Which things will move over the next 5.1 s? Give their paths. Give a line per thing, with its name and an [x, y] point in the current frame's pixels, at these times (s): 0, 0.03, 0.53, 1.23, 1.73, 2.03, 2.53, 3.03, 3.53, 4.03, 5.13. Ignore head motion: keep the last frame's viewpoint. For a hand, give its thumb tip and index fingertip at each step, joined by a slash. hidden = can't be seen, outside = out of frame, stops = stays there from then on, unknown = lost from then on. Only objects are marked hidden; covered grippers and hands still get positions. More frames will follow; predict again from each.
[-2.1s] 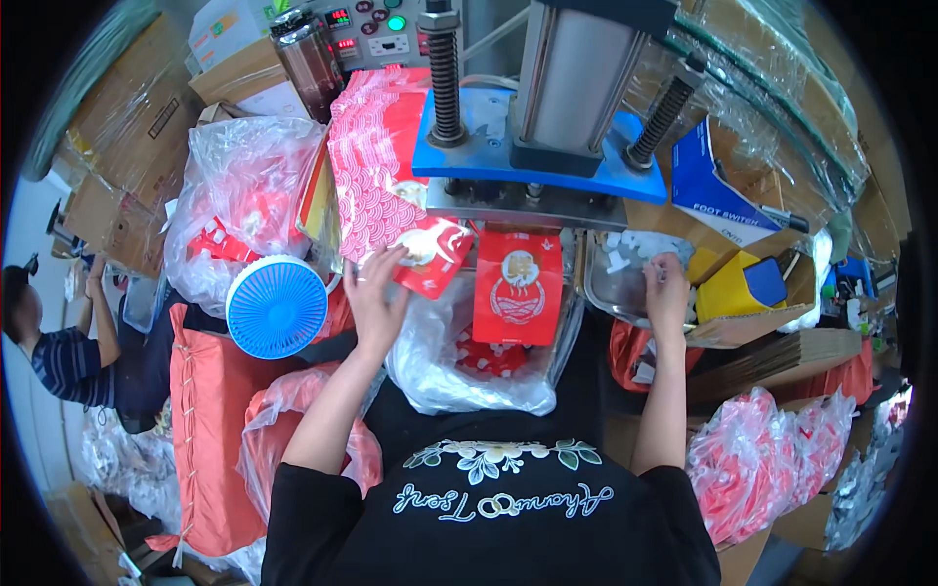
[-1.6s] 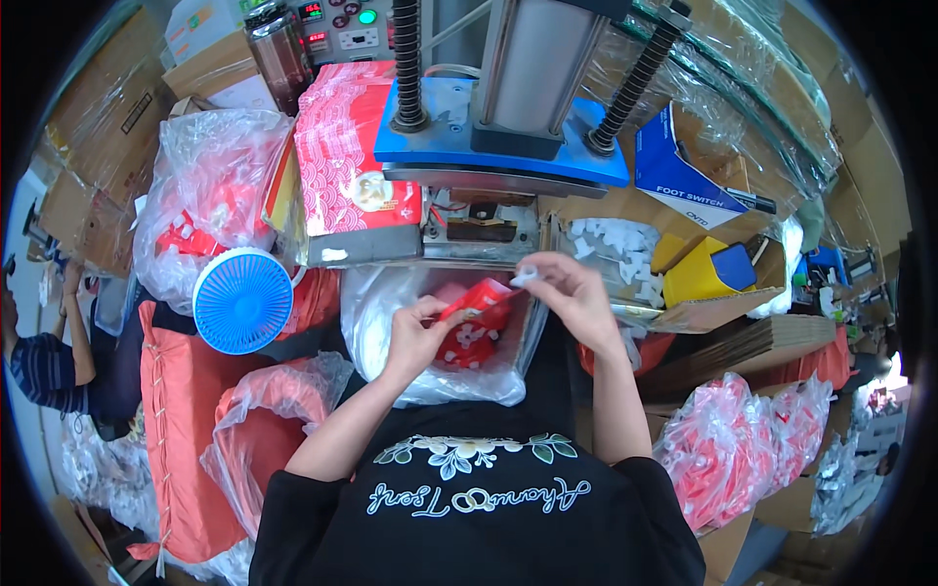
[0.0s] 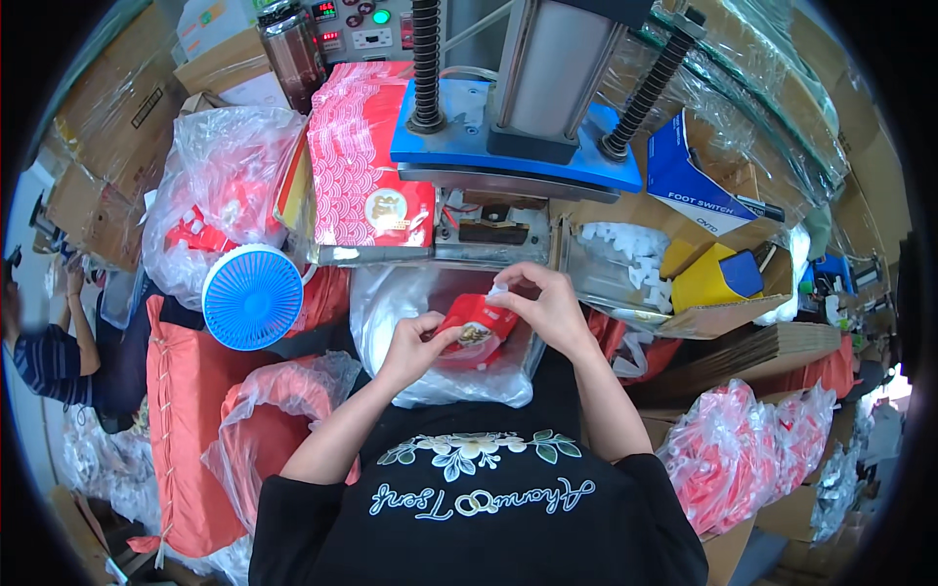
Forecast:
red printed pouch: [478, 325] [478, 325] [497, 289] [464, 273] hidden hidden hidden hidden hidden hidden hidden
red printed pouch: [377, 212] [377, 212] [377, 212] [367, 228] [458, 328] [481, 310] [491, 270] [491, 270] hidden hidden hidden
red printed pouch: hidden hidden hidden hidden [389, 195] [389, 195] [389, 195] [403, 224] [490, 328] [506, 332] [492, 291]
white plastic spout: [498, 292] [500, 290] [505, 220] hidden hidden hidden hidden hidden hidden hidden hidden
white plastic spout: hidden hidden hidden [589, 261] [491, 283] [490, 245] hidden hidden hidden hidden hidden
white plastic spout: hidden hidden hidden hidden hidden hidden hidden [643, 267] [535, 295] [557, 281] [500, 222]
left hand: [460, 327]/[459, 323] [461, 327]/[461, 323] [488, 268]/[490, 277] [360, 270]/[355, 251] [445, 327]/[443, 321] [469, 294]/[466, 300] [448, 234]/[446, 225] [362, 249]/[361, 244] [437, 310]/[440, 313] [477, 319]/[480, 317] [481, 267]/[483, 273]
right hand: [499, 297]/[503, 281] [498, 298]/[501, 283] [599, 247]/[613, 231] [586, 269]/[586, 259] [477, 307]/[486, 287] [527, 270]/[537, 242] [612, 257]/[625, 237] [614, 264]/[625, 253] [488, 307]/[493, 290] [546, 287]/[548, 274] [575, 249]/[584, 232]

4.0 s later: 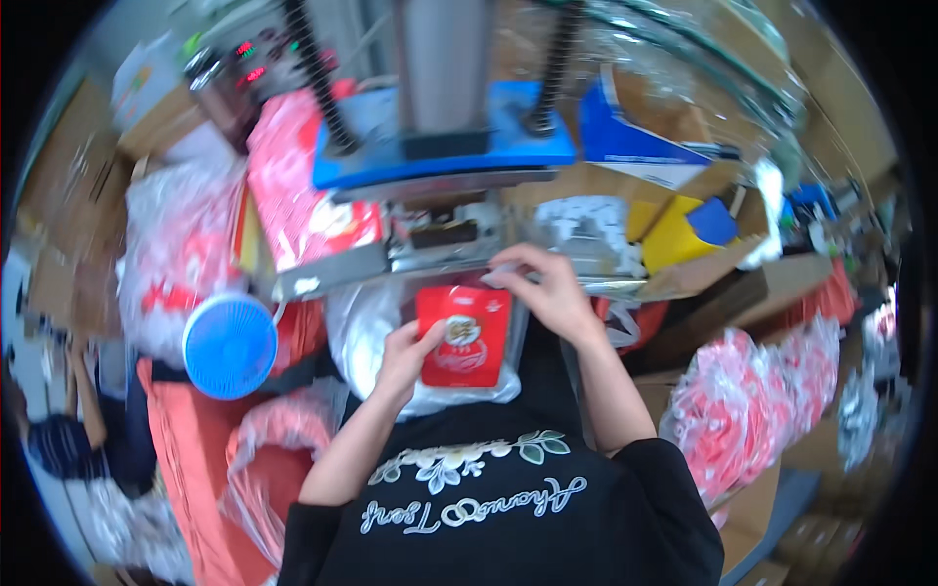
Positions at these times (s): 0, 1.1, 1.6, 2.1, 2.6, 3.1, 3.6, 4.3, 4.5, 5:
red printed pouch: [463, 335] [438, 298] [434, 266] [434, 266] hidden hidden hidden hidden hidden hidden
red printed pouch: [328, 229] [328, 229] [321, 236] [403, 310] [444, 321] [449, 284] [447, 273] hidden hidden hidden
red printed pouch: hidden hidden hidden [309, 235] [309, 235] [309, 235] [336, 270] [437, 319] [439, 292] [438, 280]
white plastic spout: [497, 275] [435, 227] [430, 231] [425, 236] hidden hidden hidden hidden hidden hidden
white plastic spout: hidden hidden [544, 244] [459, 275] [470, 296] [434, 218] hidden hidden hidden hidden
white plastic spout: hidden hidden hidden hidden hidden hidden [554, 236] [452, 257] [434, 219] [432, 226]
left hand: [441, 325]/[446, 323] [432, 274]/[437, 279] [358, 260]/[322, 225] [387, 329]/[386, 323] [436, 333]/[433, 327] [433, 261]/[441, 271] [347, 302]/[333, 274] [434, 308]/[436, 313] [428, 266]/[434, 271] [361, 272]/[322, 234]
right hand: [496, 281]/[496, 267] [522, 234]/[529, 215] [541, 248]/[541, 235] [465, 284]/[467, 264] [476, 299]/[474, 287] [557, 230]/[560, 214] [550, 242]/[552, 228] [471, 276]/[466, 251] [538, 222]/[544, 202] [537, 230]/[542, 207]

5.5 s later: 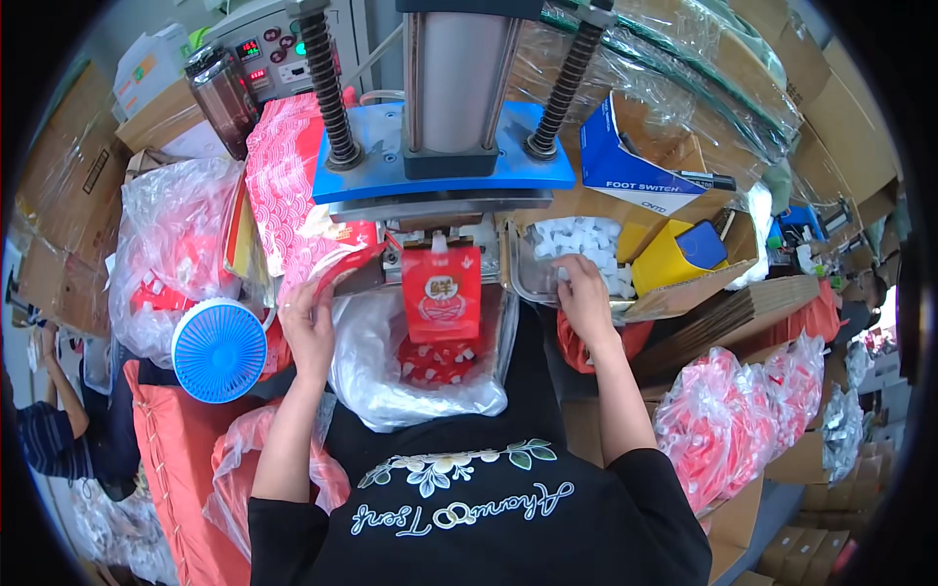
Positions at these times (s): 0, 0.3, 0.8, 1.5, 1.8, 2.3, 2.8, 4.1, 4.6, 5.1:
red printed pouch: [331, 252] [432, 306] [439, 319] [442, 304] [442, 304] hidden hidden hidden hidden hidden
red printed pouch: hidden [322, 227] [322, 227] [345, 270] [386, 303] [447, 304] [448, 289] hidden hidden hidden
red printed pouch: hidden hidden hidden hidden [319, 236] [319, 236] [319, 235] [450, 334] [443, 292] [454, 285]
red printed pouch: hidden hidden hidden hidden hidden hidden hidden [318, 230] [318, 230] [329, 265]
white plastic spout: [563, 272] [527, 269] [447, 244] hidden hidden hidden hidden hidden hidden hidden
white plastic spout: hidden hidden hidden [548, 249] [475, 281] [444, 234] hidden hidden hidden hidden
white plastic spout: hidden hidden hidden hidden hidden hidden [561, 274] [464, 294] hidden hidden
white plastic spout: hidden hidden hidden hidden hidden hidden hidden hidden [533, 271] [556, 257]
left hand: [320, 293]/[323, 280] [417, 323]/[417, 320] [432, 297]/[436, 301] [346, 297]/[337, 275] [401, 323]/[399, 318] [429, 282]/[436, 286] [383, 251]/[357, 230] [434, 332]/[435, 325] [419, 266]/[426, 270] [333, 298]/[331, 282]
right hand: [567, 280]/[560, 262] [529, 280]/[525, 261] [500, 265]/[503, 235] [543, 253]/[544, 242] [478, 289]/[474, 274] [544, 255]/[555, 235] [559, 279]/[562, 264] [458, 304]/[466, 284] [534, 275]/[534, 264] [548, 261]/[553, 249]

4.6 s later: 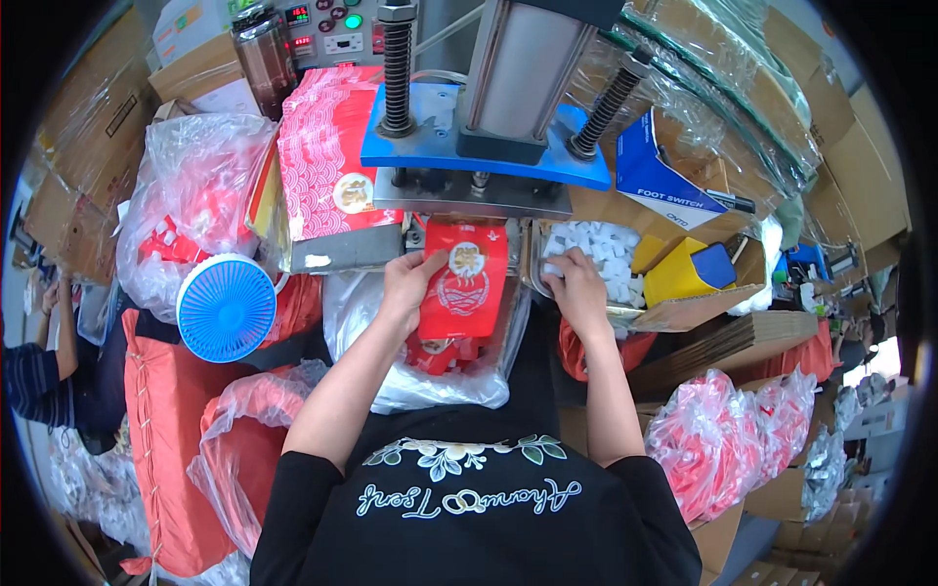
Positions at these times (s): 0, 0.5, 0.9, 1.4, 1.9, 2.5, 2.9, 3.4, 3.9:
red printed pouch: [346, 199] [355, 235] [448, 325] [473, 278] [474, 280] hidden hidden hidden hidden
red printed pouch: hidden [350, 196] [350, 196] [350, 196] [367, 249] [460, 322] [471, 282] [475, 285] hidden
red printed pouch: hidden hidden hidden hidden [350, 195] [350, 195] [350, 195] [366, 247] [463, 328]
white plastic spout: [553, 270] [577, 258] [476, 299] hidden hidden hidden hidden hidden hidden
white plastic spout: hidden hidden hidden hidden [567, 251] [484, 286] hidden hidden hidden
white plastic spout: hidden hidden hidden hidden hidden hidden hidden [586, 260] [486, 293]
left hand: [443, 249]/[449, 255] [352, 270]/[352, 254] [441, 330]/[441, 324] [461, 251]/[467, 262] [363, 275]/[360, 256] [445, 319]/[443, 319] [456, 252]/[459, 259] [352, 271]/[356, 254] [446, 330]/[446, 329]
right hand: [553, 273]/[554, 263] [569, 261]/[574, 250] [479, 305]/[479, 289] [561, 255]/[558, 235] [563, 257]/[570, 250] [488, 297]/[490, 273] [584, 262]/[589, 247] [577, 261]/[583, 252] [485, 300]/[484, 280]

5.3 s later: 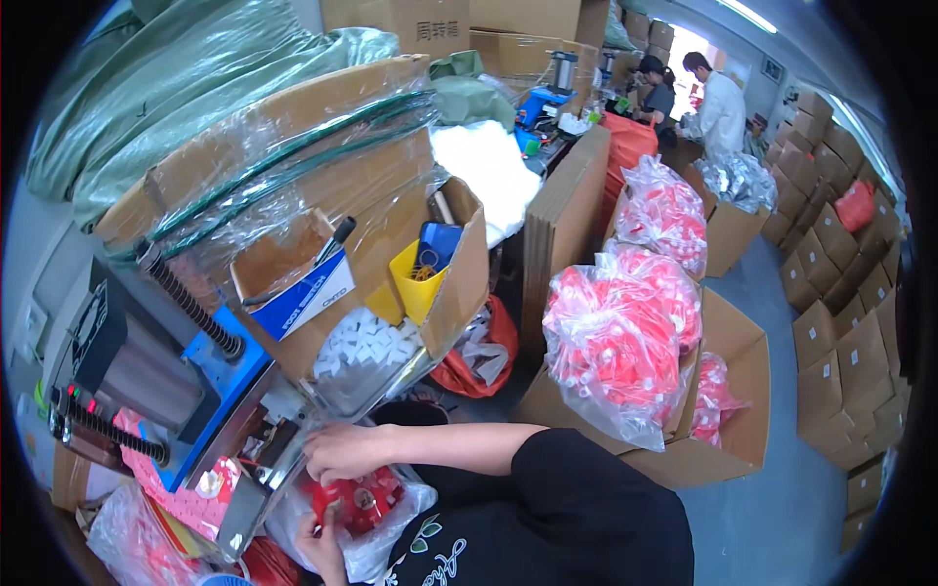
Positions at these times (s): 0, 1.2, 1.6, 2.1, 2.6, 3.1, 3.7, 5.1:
red printed pouch: [334, 500] [308, 461] [308, 461] hidden hidden hidden hidden hidden
red printed pouch: [205, 494] [232, 488] [239, 491] [326, 502] [319, 473] [313, 461] [313, 461] hidden
red printed pouch: hidden hidden hidden [221, 499] [221, 499] [226, 499] [323, 502] [304, 457]
red printed pouch: hidden hidden hidden hidden hidden hidden [220, 492] [274, 493]
white plastic spout: hidden hidden [350, 360] [310, 463] [269, 434] [280, 450] [295, 468] hidden
white plastic spout: hidden hidden hidden hidden hidden [352, 381] [329, 471] hidden
left hand: [329, 510]/[327, 506] [214, 480]/[187, 462] [262, 518]/[234, 500] [324, 510]/[321, 507] [308, 468]/[317, 470] [270, 486]/[240, 478] [333, 507]/[329, 505] [284, 511]/[282, 505]
right hand: [326, 477]/[322, 470] [365, 374]/[356, 364] [357, 367]/[352, 354] [319, 479]/[313, 458] [336, 402]/[332, 383] [355, 388]/[350, 377] [335, 468]/[328, 460] [350, 379]/[343, 372]

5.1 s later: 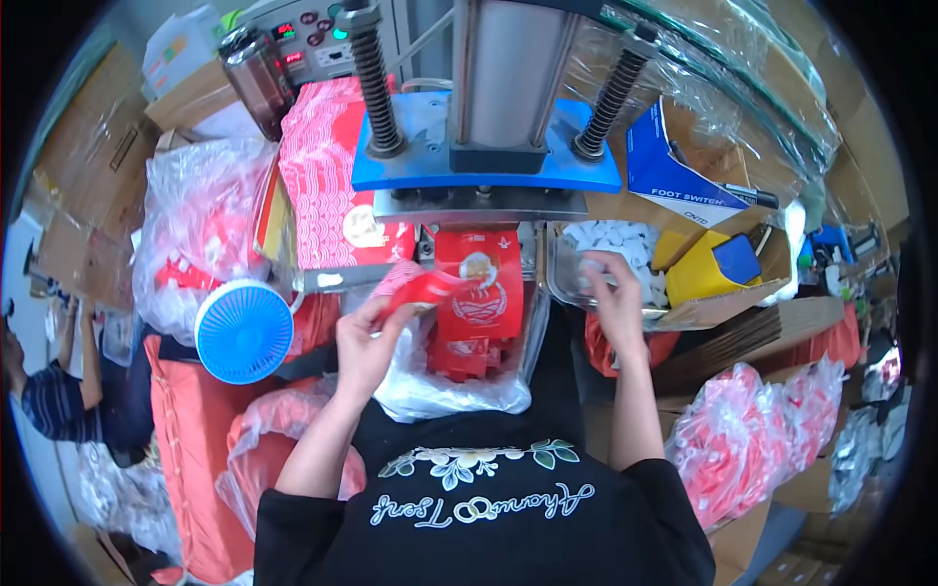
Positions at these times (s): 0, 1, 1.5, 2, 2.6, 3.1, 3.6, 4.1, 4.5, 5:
red printed pouch: [418, 286] [469, 293] [475, 291] hidden hidden hidden hidden hidden hidden hidden
red printed pouch: [355, 231] [355, 231] [360, 255] [471, 334] [461, 292] [449, 287] hidden hidden hidden hidden
red printed pouch: hidden hidden hidden [353, 238] [353, 238] [354, 262] [365, 241] [444, 321] [458, 329] [464, 342]
white plastic spout: hidden hidden [620, 256] [485, 311] hidden hidden hidden hidden hidden hidden
handful of white plastic spouts: hidden hidden hidden hidden hidden [598, 241] [594, 244] [588, 252] [621, 264] [502, 308]
left hand: [407, 307]/[408, 300] [444, 260]/[445, 260] [357, 292]/[359, 279] [460, 350]/[460, 347] [437, 269]/[436, 271] [352, 298]/[343, 267] [345, 270]/[350, 258] [421, 322]/[427, 317] [441, 326]/[441, 322] [453, 343]/[454, 336]
right hand: [586, 269]/[584, 257] [607, 263]/[612, 246] [611, 261]/[615, 245] [491, 313]/[486, 297] [533, 271]/[553, 255] [616, 221]/[593, 218] [595, 238]/[583, 229] [571, 252]/[579, 237] [599, 263]/[605, 251] [480, 322]/[486, 305]

